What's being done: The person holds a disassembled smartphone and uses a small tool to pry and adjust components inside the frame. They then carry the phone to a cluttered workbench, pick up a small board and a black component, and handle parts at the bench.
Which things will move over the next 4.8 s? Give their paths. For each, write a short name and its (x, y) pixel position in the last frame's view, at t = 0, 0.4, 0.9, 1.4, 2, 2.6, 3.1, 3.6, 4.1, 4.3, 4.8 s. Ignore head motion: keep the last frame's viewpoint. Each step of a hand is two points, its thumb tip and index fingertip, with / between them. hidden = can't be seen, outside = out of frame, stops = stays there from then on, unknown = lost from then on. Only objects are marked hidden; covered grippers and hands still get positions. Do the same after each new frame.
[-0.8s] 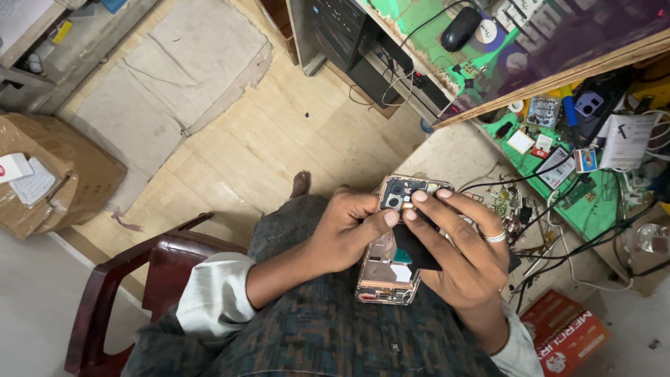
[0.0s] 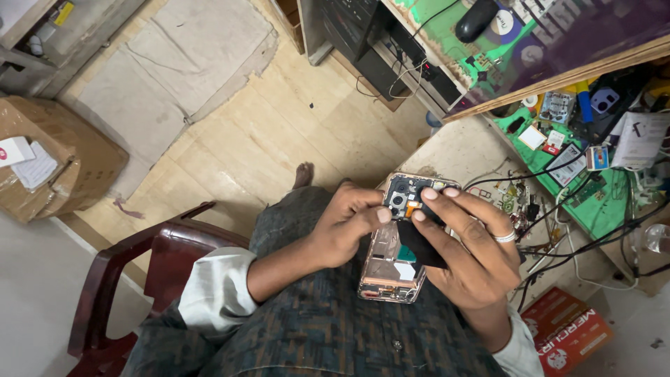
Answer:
disassembled smartphone frame: (403, 241) (397, 240) (405, 248) (410, 252) (418, 248) (420, 228) (424, 237) (436, 238) (437, 226) (429, 219) (395, 198)
black motherboard cover with flap: (419, 222) (409, 221) (413, 230) (417, 233) (426, 230) (437, 201) (467, 199) (570, 238) (503, 236) (495, 230) (441, 210)
left hand: (387, 212)/(386, 226) (382, 211)/(393, 223) (384, 219)/(373, 236) (393, 225)/(369, 240) (402, 221)/(382, 237) (397, 194)/(408, 210) (398, 197)/(402, 200) (422, 198)/(425, 200) (437, 206)/(447, 207) (429, 198)/(439, 198) (389, 178)/(403, 172)
right hand: (407, 238)/(421, 210) (432, 225)/(434, 211) (435, 249)/(454, 213) (458, 215)/(456, 199) (468, 207)/(464, 198) (422, 246)/(452, 203) (476, 223)/(478, 204) (599, 248)/(583, 243) (522, 242)/(519, 233) (509, 228)/(506, 223) (440, 208)/(444, 205)

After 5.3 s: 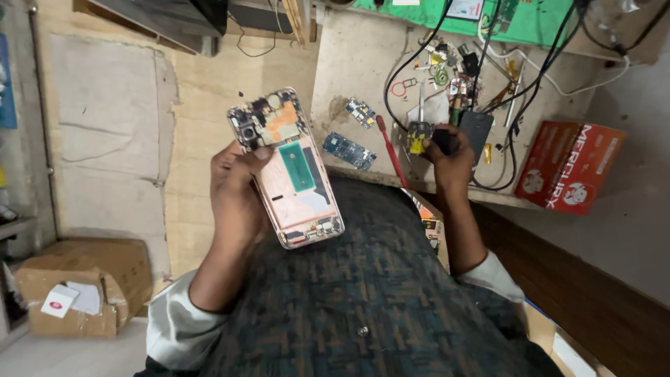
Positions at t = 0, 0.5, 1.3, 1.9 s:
disassembled smartphone frame: (286, 170) (306, 176) (340, 171) (331, 174)
black motherboard cover with flap: (429, 139) (378, 140) (372, 166) (372, 166)
left hand: (264, 153)/(275, 139) (282, 150)/(298, 147) (327, 143)/(362, 124) (314, 146)/(349, 122)
right hand: (422, 133)/(433, 120) (378, 141)/(384, 128) (453, 146)/(472, 137) (451, 141)/(500, 127)

